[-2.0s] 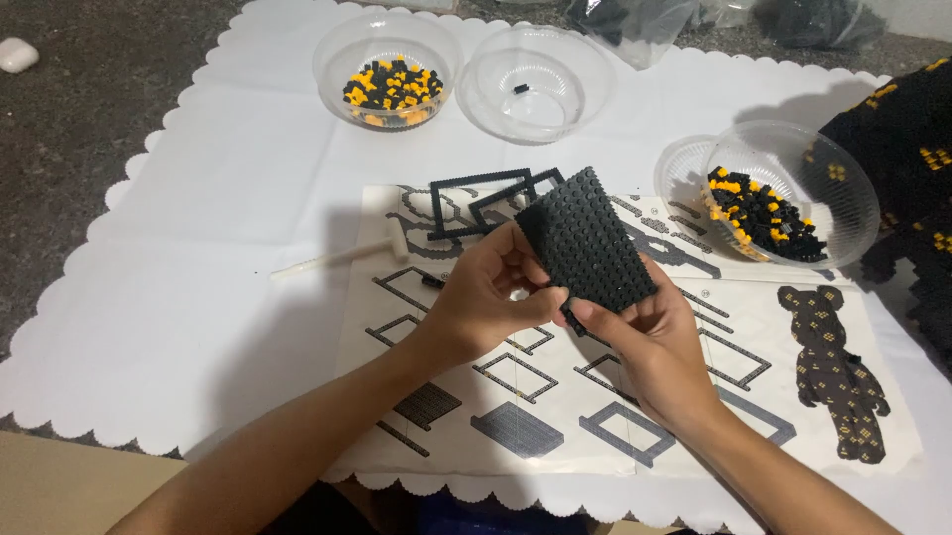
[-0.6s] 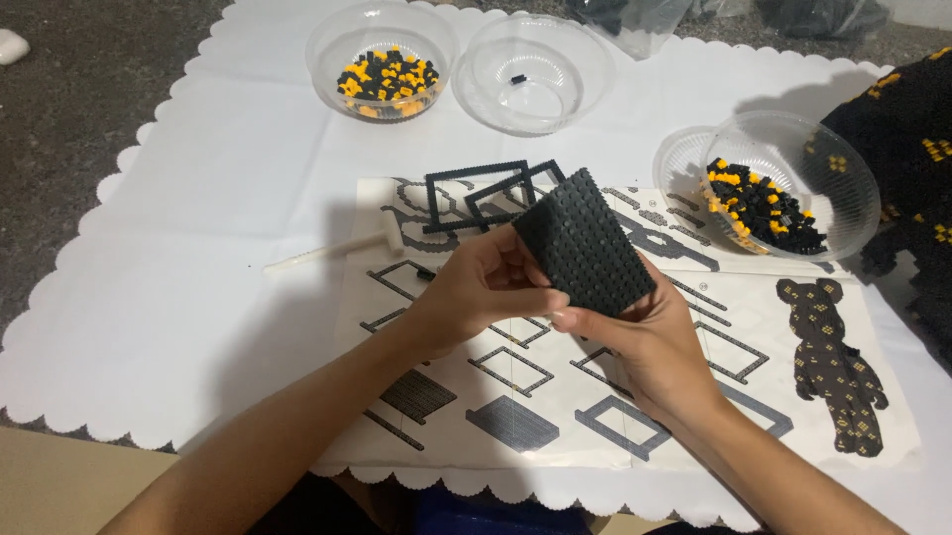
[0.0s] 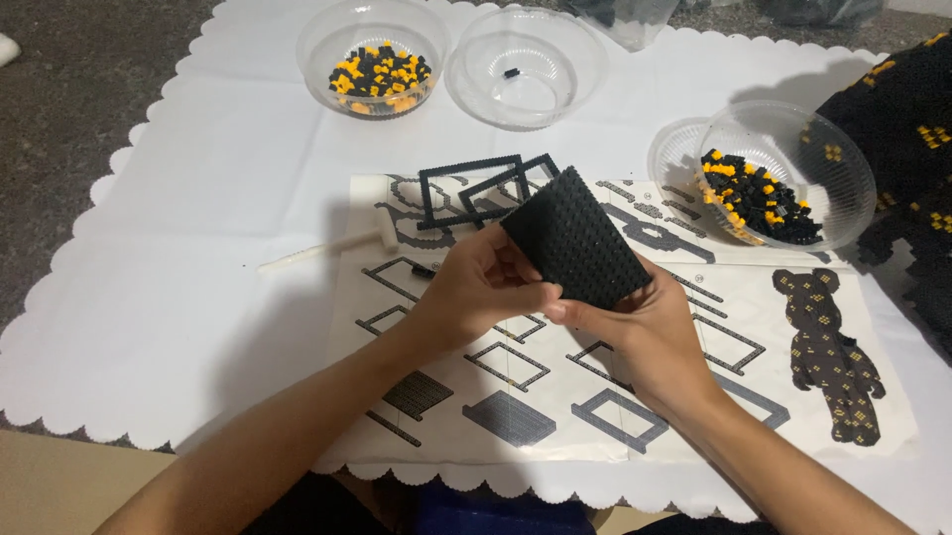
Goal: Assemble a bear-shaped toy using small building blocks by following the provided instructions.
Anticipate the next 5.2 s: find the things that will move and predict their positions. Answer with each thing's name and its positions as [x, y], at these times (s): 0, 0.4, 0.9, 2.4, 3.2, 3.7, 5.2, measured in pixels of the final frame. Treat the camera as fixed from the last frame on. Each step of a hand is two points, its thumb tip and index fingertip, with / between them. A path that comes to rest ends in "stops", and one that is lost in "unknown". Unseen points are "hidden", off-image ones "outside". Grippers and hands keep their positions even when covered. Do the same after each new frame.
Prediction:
black studded block plate: [574, 242] [567, 245] [491, 332] [497, 320] [497, 321] [496, 318] [490, 310]
small white mallet: [339, 245] [339, 245] [329, 246] [499, 333] [489, 360] [496, 351] [495, 341]
left hand: [551, 299]/[538, 272] [532, 275]/[535, 254] [327, 250]/[329, 239] [460, 356]/[506, 307] [434, 396]/[501, 334] [446, 382]/[507, 329] [444, 379]/[511, 322]
right hand: [554, 326]/[573, 290] [589, 269]/[585, 248] [515, 328]/[505, 293] [546, 363]/[512, 280] [547, 367]/[510, 283] [545, 364]/[511, 283] [541, 364]/[509, 269]

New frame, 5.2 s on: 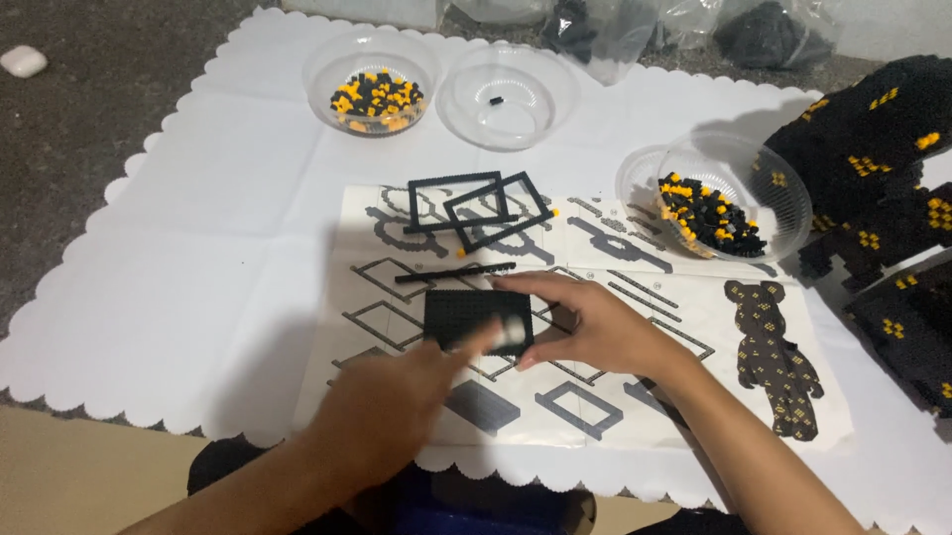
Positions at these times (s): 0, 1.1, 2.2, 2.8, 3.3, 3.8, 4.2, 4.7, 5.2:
black studded block plate: [476, 320] [520, 200] stops
small white mallet: [479, 346] [337, 216] stops
left hand: [430, 383]/[495, 330] [479, 191]/[483, 167] [479, 193]/[491, 162] [476, 197]/[489, 166] [477, 200]/[488, 170] [479, 202]/[489, 173] [479, 205]/[491, 177] [501, 245]/[504, 228] [500, 243]/[509, 234]
right hand: [522, 371]/[495, 282] [579, 247]/[569, 220] [585, 252]/[574, 220] [568, 246]/[573, 231] [568, 249]/[601, 245] [565, 251]/[556, 221] [565, 251]/[554, 219] [561, 255]/[556, 217] [561, 257]/[581, 248]

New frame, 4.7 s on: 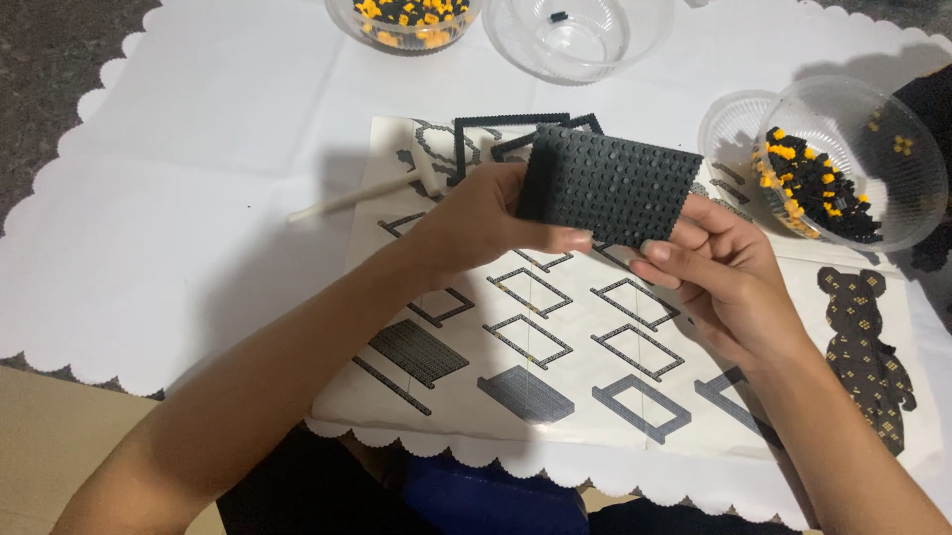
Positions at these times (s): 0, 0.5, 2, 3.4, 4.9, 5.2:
black studded block plate: [608, 186] [611, 182] [615, 152] [622, 162] stops
left hand: [584, 244]/[584, 216] [585, 243]/[590, 227] [587, 210]/[584, 210] [588, 218]/[587, 216] stops
right hand: [649, 256]/[645, 202] [649, 257]/[680, 250] [800, 185]/[805, 170] [826, 193]/[831, 166] [805, 180]/[832, 157] [786, 175]/[795, 158]

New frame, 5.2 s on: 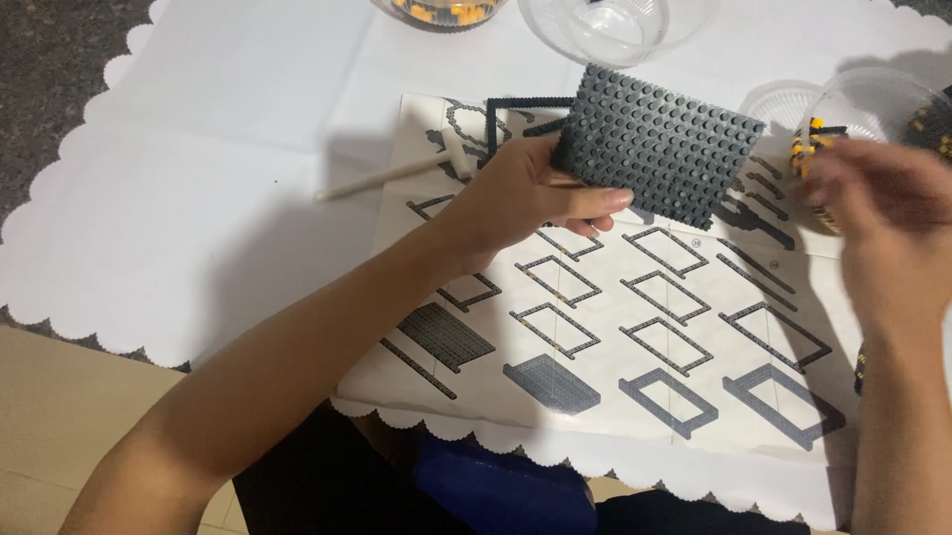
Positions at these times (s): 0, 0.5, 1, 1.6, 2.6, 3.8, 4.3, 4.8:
black studded block plate: [657, 144] [657, 144] [657, 158] [657, 156] [745, 117] [689, 145] stops
small black brick: hidden [672, 256] [653, 264] [638, 282] hidden hidden hidden hidden
left hand: [621, 202]/[623, 195] [623, 202]/[626, 194] [624, 217]/[623, 211] [637, 268]/[590, 250] [652, 221]/[657, 216] [632, 177]/[627, 164] [627, 179]/[628, 162] [628, 193]/[629, 173]
right hand: [825, 168]/[837, 151] [699, 237]/[661, 242] [682, 241]/[654, 273] [671, 220]/[612, 222] [725, 200]/[660, 166] [681, 246]/[721, 261] [676, 251]/[684, 263] [682, 255]/[693, 266]

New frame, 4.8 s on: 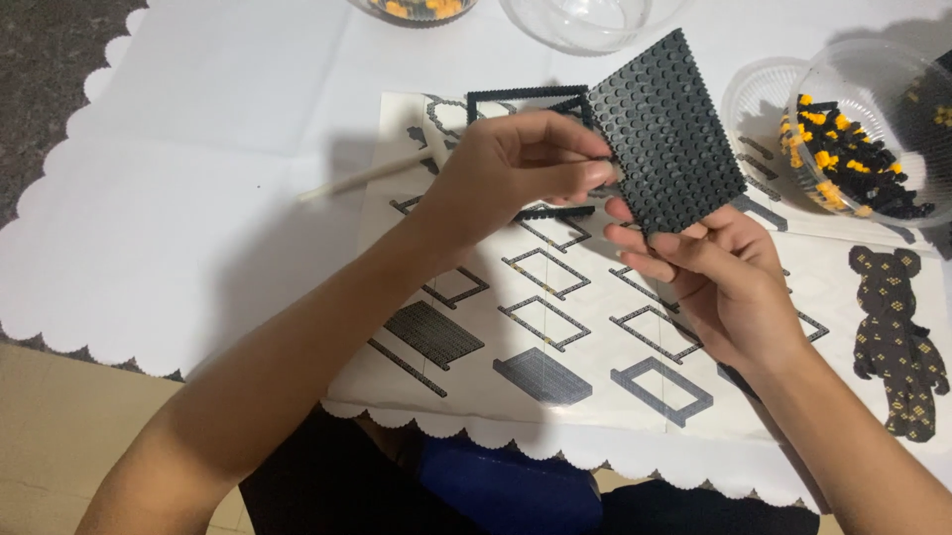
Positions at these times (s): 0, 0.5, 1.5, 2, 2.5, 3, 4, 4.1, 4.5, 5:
left hand: [604, 181]/[605, 160] [598, 179]/[596, 168] [606, 188]/[595, 186] [608, 187]/[611, 174] [605, 181]/[607, 161] [605, 175]/[607, 159] [610, 177]/[611, 153] [610, 177]/[610, 153] [608, 171]/[610, 155] [610, 174]/[600, 155]
right hand: [668, 242]/[679, 253] [651, 250]/[650, 253] [654, 245]/[643, 248] [673, 222]/[680, 256] [664, 222]/[676, 256] [676, 212]/[704, 269] [668, 215]/[668, 251] [669, 217]/[673, 254] [665, 223]/[649, 261] [661, 226]/[640, 254]

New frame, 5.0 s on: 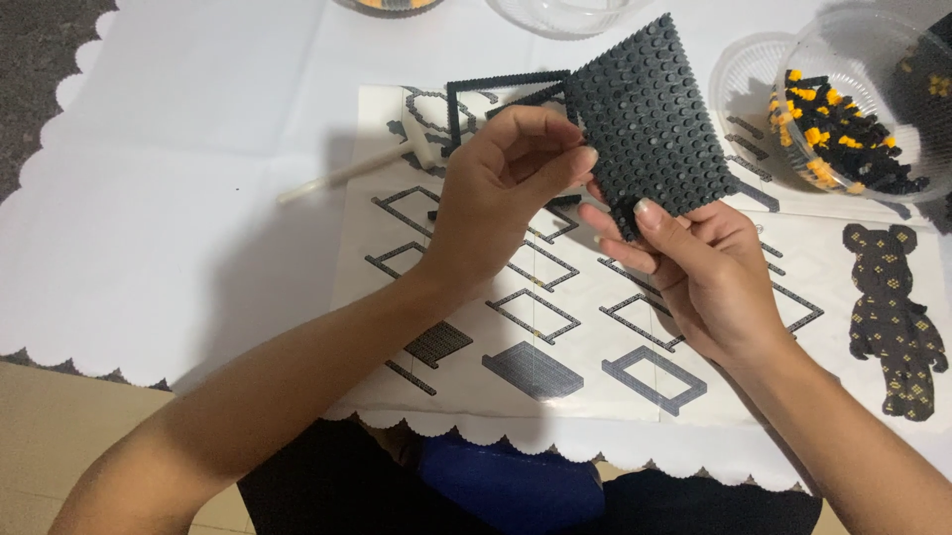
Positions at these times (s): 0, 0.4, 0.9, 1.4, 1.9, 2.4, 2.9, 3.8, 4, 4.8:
black studded block plate: [650, 123] [657, 121] [654, 118] [654, 121] [654, 122] [651, 122] [650, 125] [653, 121] [645, 126] [580, 268]
small white mallet: [361, 166] [361, 166] [361, 166] [361, 166] [361, 166] [361, 166] [361, 166] [361, 166] [361, 166] [380, 148]
left hand: [587, 161]/[576, 142] [591, 159]/[578, 143] [590, 161]/[578, 139] [591, 159]/[577, 149] [588, 157]/[574, 147] [587, 156]/[571, 149] [589, 162]/[586, 123] [596, 174]/[598, 141] [596, 180]/[588, 163] [419, 151]/[403, 176]
right hand: [644, 212]/[624, 242] [651, 210]/[633, 237] [648, 209]/[647, 248] [642, 215]/[642, 255] [642, 217]/[648, 258] [637, 219]/[637, 252] [639, 219]/[654, 271] [645, 210]/[692, 267] [650, 210]/[694, 241] [602, 293]/[587, 223]

